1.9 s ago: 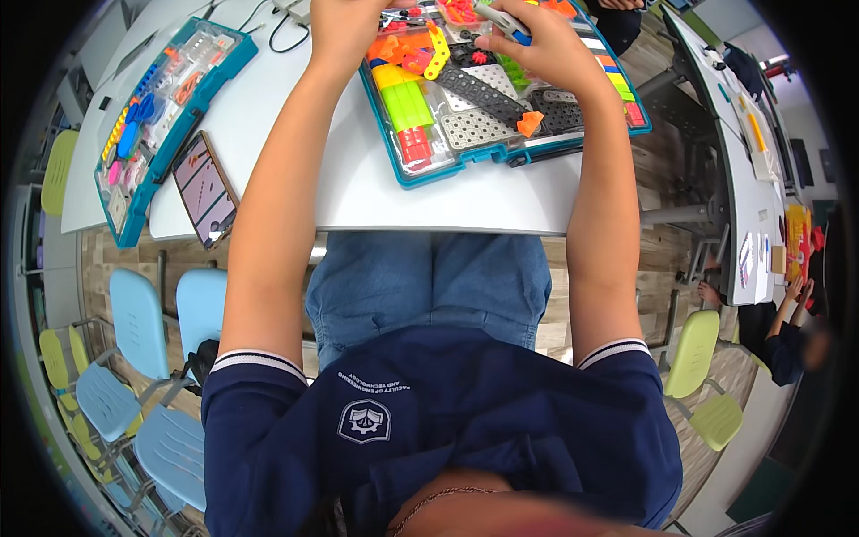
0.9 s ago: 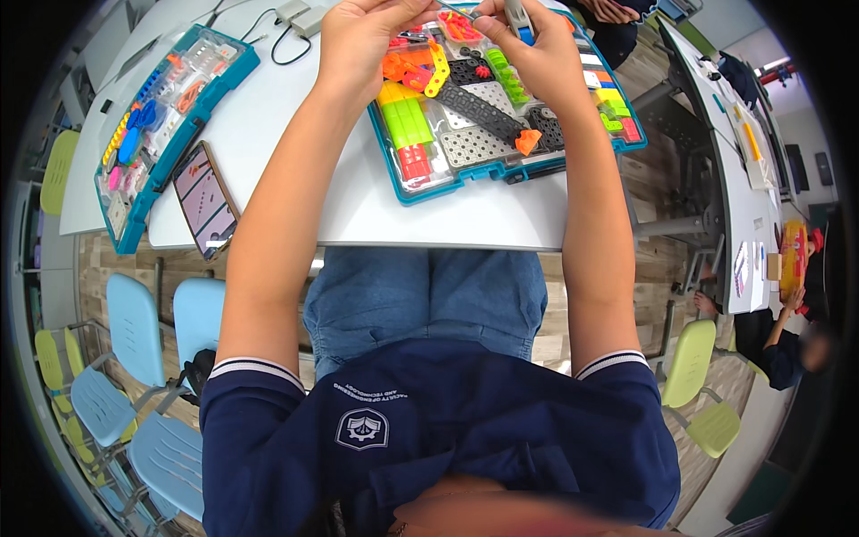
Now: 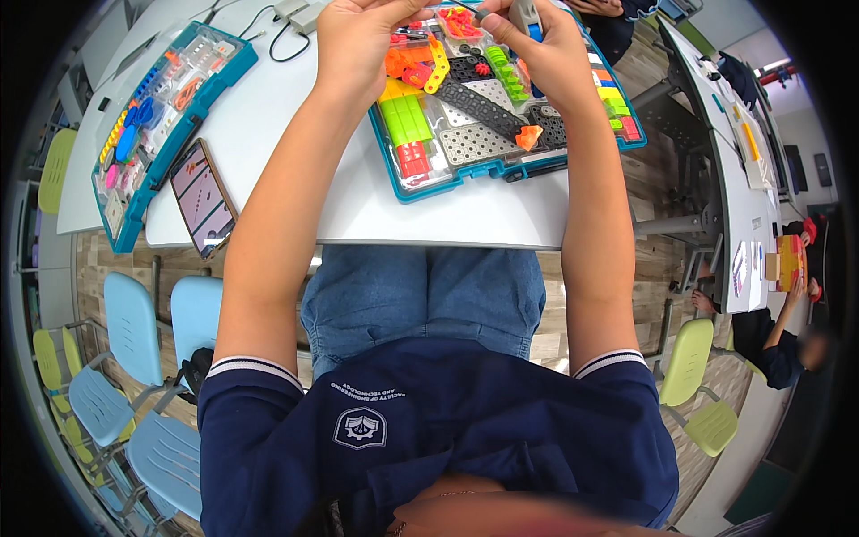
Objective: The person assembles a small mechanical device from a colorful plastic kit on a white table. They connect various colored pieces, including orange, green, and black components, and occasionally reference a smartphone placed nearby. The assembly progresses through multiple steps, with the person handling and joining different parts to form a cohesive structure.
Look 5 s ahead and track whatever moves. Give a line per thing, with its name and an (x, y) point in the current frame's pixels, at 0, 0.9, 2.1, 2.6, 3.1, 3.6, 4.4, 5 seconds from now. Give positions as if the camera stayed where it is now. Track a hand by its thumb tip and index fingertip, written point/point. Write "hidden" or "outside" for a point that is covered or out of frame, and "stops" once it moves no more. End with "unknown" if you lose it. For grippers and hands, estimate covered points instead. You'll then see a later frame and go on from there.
gray and blue plastic pliers: (529, 16) (535, 11) (536, 15) (538, 19) (491, 58) (533, 12) (513, 23) (515, 26)
thin metal axle rod: (459, 5) hidden hidden hidden hidden (454, 7) (452, 18) (456, 24)
small red gear: (482, 68) (482, 68) (482, 68) (482, 68) (481, 66) (498, 6) (486, 12) (490, 18)
left hand: outside (434, 6)/outside (460, 17)/outside (432, 5)/outside (413, 8)/outside (432, 16)/outside (433, 24)/outside (433, 29)/outside
right hand: (476, 21)/(483, 19) (490, 6)/(489, 2) (490, 6)/(497, 6) (503, 17)/(513, 11) (477, 70)/(477, 42) (489, 16)/(496, 4) (479, 29)/(485, 15) (479, 30)/(483, 17)

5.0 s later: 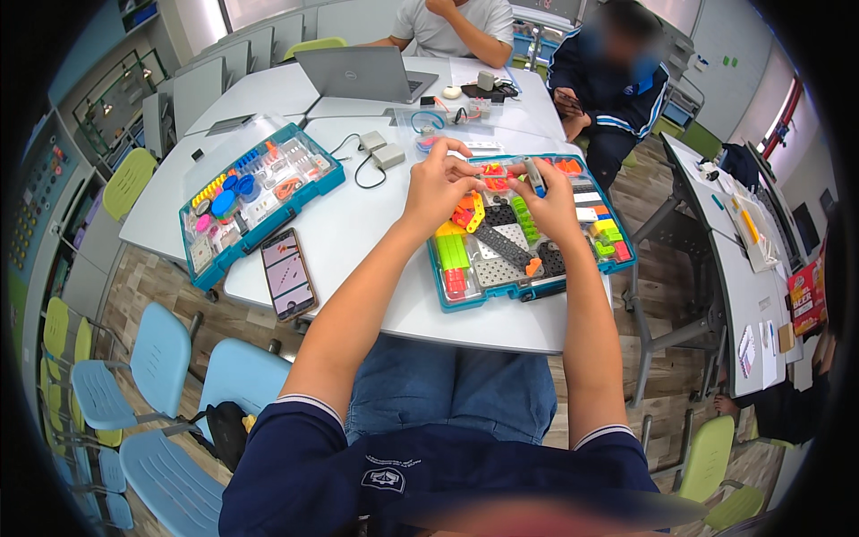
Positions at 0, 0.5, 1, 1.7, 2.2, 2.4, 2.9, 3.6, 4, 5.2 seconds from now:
left hand: (476, 181)/(464, 156) (477, 181)/(463, 153) (478, 182)/(462, 151) (480, 182)/(463, 155) (482, 181)/(464, 156) (486, 179)/(468, 160) (492, 185)/(478, 165) (432, 403)/(474, 380) (429, 399)/(457, 380) (411, 400)/(431, 380)

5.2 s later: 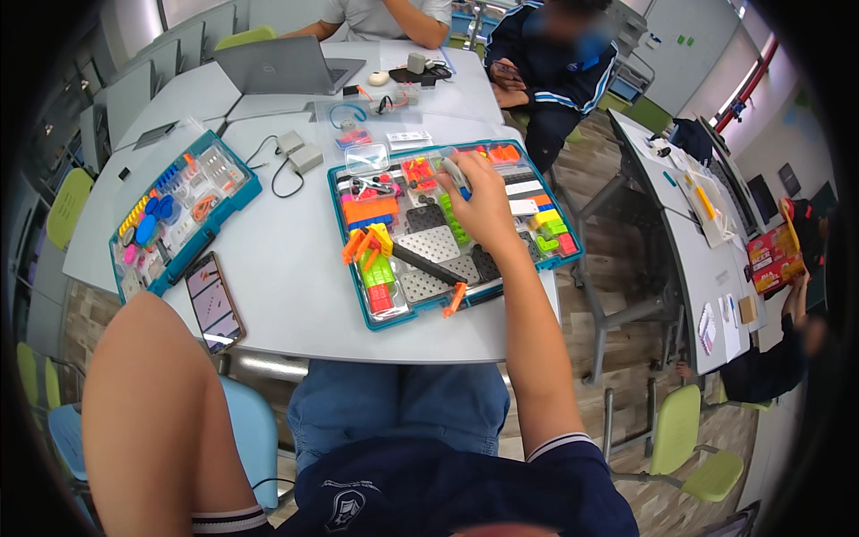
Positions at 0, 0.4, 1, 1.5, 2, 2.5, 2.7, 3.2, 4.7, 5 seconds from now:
gray and blue plastic pliers: (455, 177) (453, 174) (451, 169) (452, 170) (449, 170) (457, 170) (469, 162) (471, 162) (487, 161) (483, 160)
left hand: (338, 449)/(353, 430) (326, 462)/(339, 442) (301, 465)/(312, 443) (298, 453)/(308, 426) (301, 442)/(313, 413) (259, 445)/(274, 418) (277, 277)/(295, 263) (415, 187)/(413, 167) (404, 173)/(402, 168) (403, 174)/(400, 169)

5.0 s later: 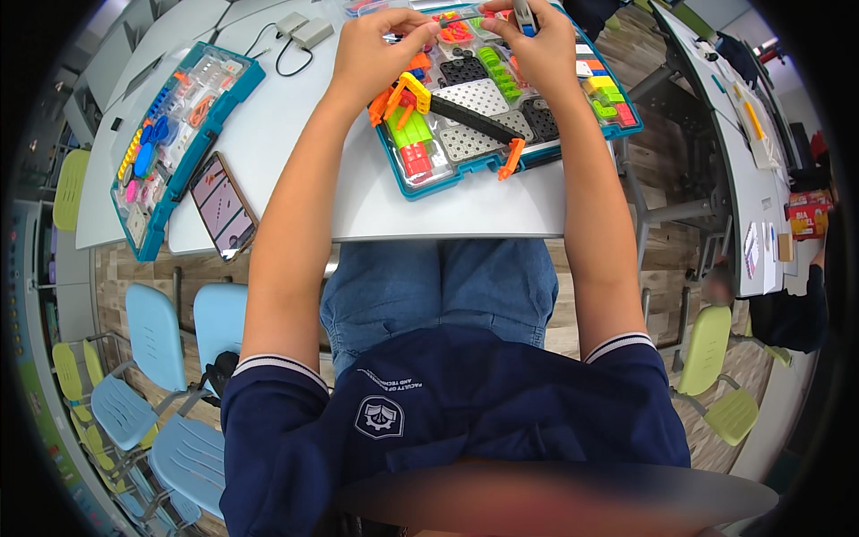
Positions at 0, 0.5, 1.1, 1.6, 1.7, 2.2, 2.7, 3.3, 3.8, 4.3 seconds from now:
left hand: (430, 31)/(426, 27) (427, 34)/(422, 29) (435, 37)/(434, 35) (431, 32)/(437, 33) (429, 30)/(435, 32) (414, 20)/(418, 35) (412, 16)/(421, 33) (432, 22)/(438, 35) stops

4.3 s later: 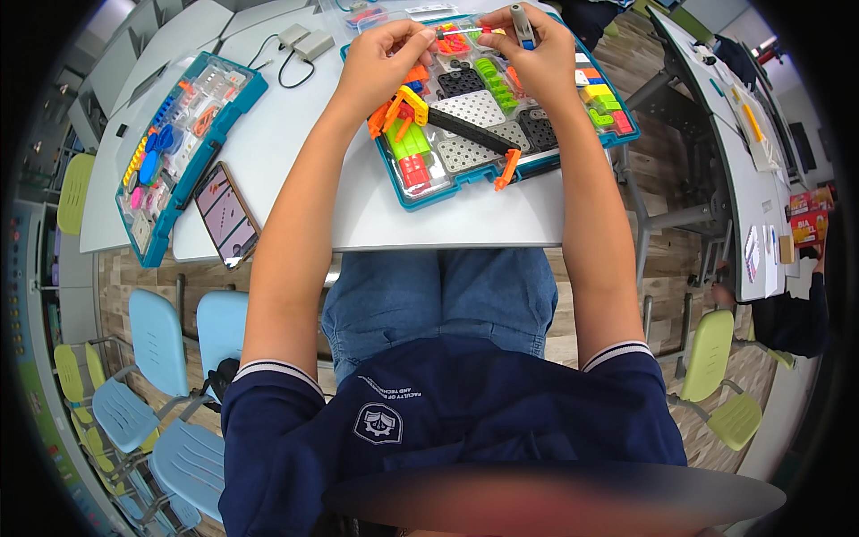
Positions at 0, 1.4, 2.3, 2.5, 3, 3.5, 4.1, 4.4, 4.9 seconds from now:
gray and blue plastic pliers: (522, 27) (530, 24) (531, 31) (530, 32) (533, 33) (533, 30) (532, 25) (524, 28) (505, 36)
thin metal axle rod: (460, 32) (458, 19) (463, 17) (462, 17) (464, 15) (467, 19) (463, 20) (464, 23) (459, 27)
small red gear: (486, 31) (487, 18) (494, 11) (494, 12) (497, 12) (495, 14) (490, 15) (487, 21) (471, 28)
left hand: (432, 34)/(437, 42) (421, 28)/(426, 37) (420, 26)/(425, 29) (421, 26)/(425, 25) (427, 27)/(422, 23) (435, 35)/(427, 30) (427, 31)/(423, 24) (429, 37)/(430, 35) (443, 33)/(449, 29)
right hand: (478, 41)/(484, 28) (480, 26)/(479, 19) (489, 10)/(484, 10) (488, 11)/(483, 10) (490, 11)/(488, 9) (487, 15)/(487, 10) (481, 22)/(483, 17) (470, 28)/(476, 17) (456, 35)/(463, 21)

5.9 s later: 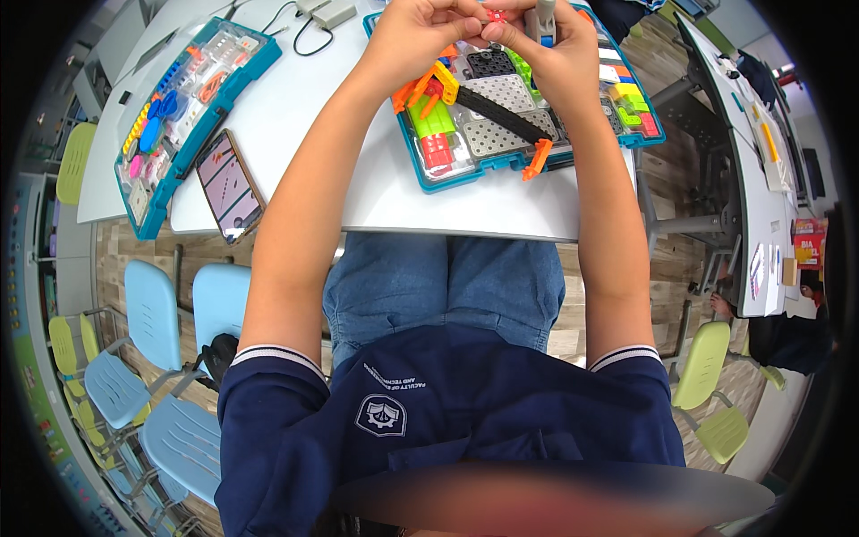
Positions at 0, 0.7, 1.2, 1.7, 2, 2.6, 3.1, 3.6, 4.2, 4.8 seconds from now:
left hand: (467, 27)/(474, 24) (471, 29)/(479, 24) (466, 28)/(473, 25) (467, 28)/(472, 24) (471, 28)/(474, 25) (474, 1)/outside (481, 3)/outside (486, 16)/outside outside (462, 3)/(470, 11)
right hand: (476, 31)/(488, 13) (473, 33)/(483, 16) (470, 39)/(478, 19) (467, 41)/(474, 23) (468, 40)/(476, 21) (485, 20)/(498, 10) (482, 28)/(496, 19) (483, 25)/(494, 18) (492, 41)/(505, 22) (493, 21)/(500, 11)

